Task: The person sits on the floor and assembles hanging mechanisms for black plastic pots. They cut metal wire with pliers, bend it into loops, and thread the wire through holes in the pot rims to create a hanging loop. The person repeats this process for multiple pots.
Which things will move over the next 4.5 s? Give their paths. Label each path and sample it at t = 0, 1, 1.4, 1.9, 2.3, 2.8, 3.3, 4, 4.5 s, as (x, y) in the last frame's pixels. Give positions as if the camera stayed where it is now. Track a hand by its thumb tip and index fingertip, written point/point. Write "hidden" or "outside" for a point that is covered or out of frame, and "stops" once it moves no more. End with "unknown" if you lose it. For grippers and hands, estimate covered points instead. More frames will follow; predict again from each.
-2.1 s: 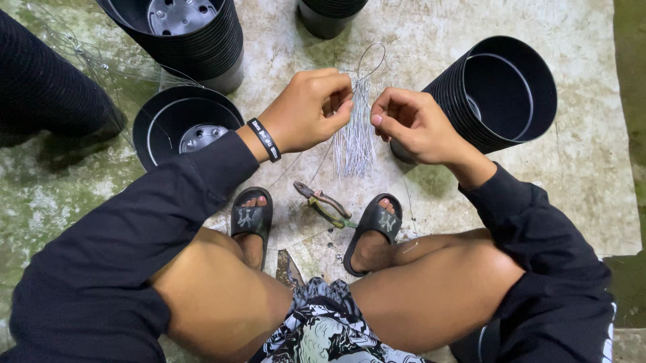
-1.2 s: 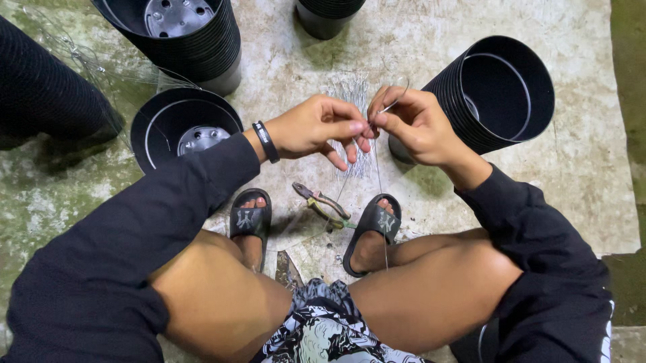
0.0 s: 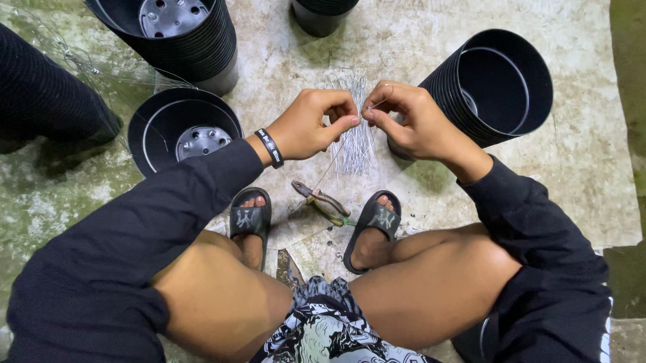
metal wire hanger with hook: (362, 119) (449, 89) (452, 87) (463, 79) (441, 87) (417, 88) (359, 98) (270, 44) (268, 43)
left hand: (359, 121)/(353, 122) (296, 103)/(284, 129) (299, 122)/(281, 140) (306, 109)/(294, 104) (301, 99)/(292, 111) (301, 100)/(294, 96) (359, 101)/(359, 90) (258, 20)/(258, 22) (257, 14)/(259, 32)
right hand: (368, 116)/(369, 114) (464, 80)/(468, 82) (472, 77)/(476, 83) (483, 62)/(480, 65) (461, 79)/(464, 89) (428, 81)/(436, 82) (364, 101)/(366, 92) (378, 149)/(374, 159) (371, 163)/(380, 166)

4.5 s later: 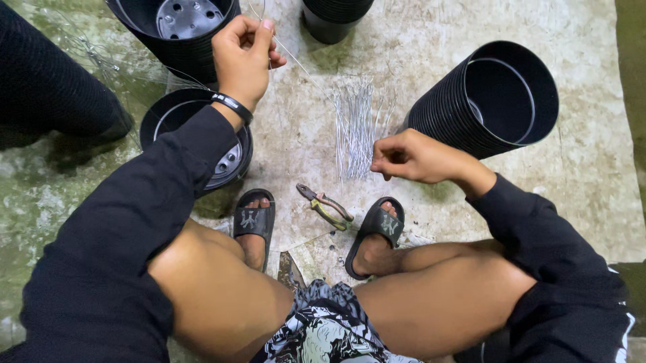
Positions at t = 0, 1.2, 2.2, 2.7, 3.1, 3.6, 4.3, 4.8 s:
metal wire hanger with hook: (280, 48) (303, 75) (348, 100) (346, 105) (345, 104) (311, 87) (307, 83) (335, 32)
left hand: (270, 20)/(270, 37) (301, 56)/(303, 51) (354, 102)/(355, 92) (351, 100)/(351, 100) (347, 97)/(350, 94) (306, 72)/(308, 68) (308, 62)/(311, 56) (330, 20)/outside
right hand: (376, 169)/(385, 172) (392, 149)/(397, 149) (348, 126)/(351, 104) (356, 123)/(353, 109) (354, 119)/(353, 117) (374, 177)/(369, 176) (376, 194)/(372, 197) (377, 155)/(374, 155)

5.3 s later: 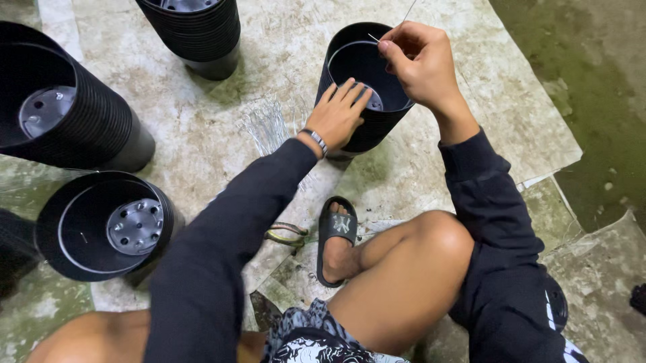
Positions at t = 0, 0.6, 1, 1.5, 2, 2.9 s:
metal wire hanger with hook: (409, 12) (418, 5) outside outside (339, 1) (273, 4)
black plastic pot: (371, 73) (366, 71) (379, 44) (268, 190) (265, 201) (275, 188)
left hand: (361, 120)/(368, 92) (358, 111)/(363, 109) (352, 92)/(365, 86) (258, 265)/(273, 248) (259, 284)/(262, 256) (148, 100)/(139, 66)
right hand: (381, 44)/(380, 47) (393, 36)/(394, 44) outside (377, 57)/(377, 67) (372, 100)/(374, 108) (360, 134)/(363, 136)

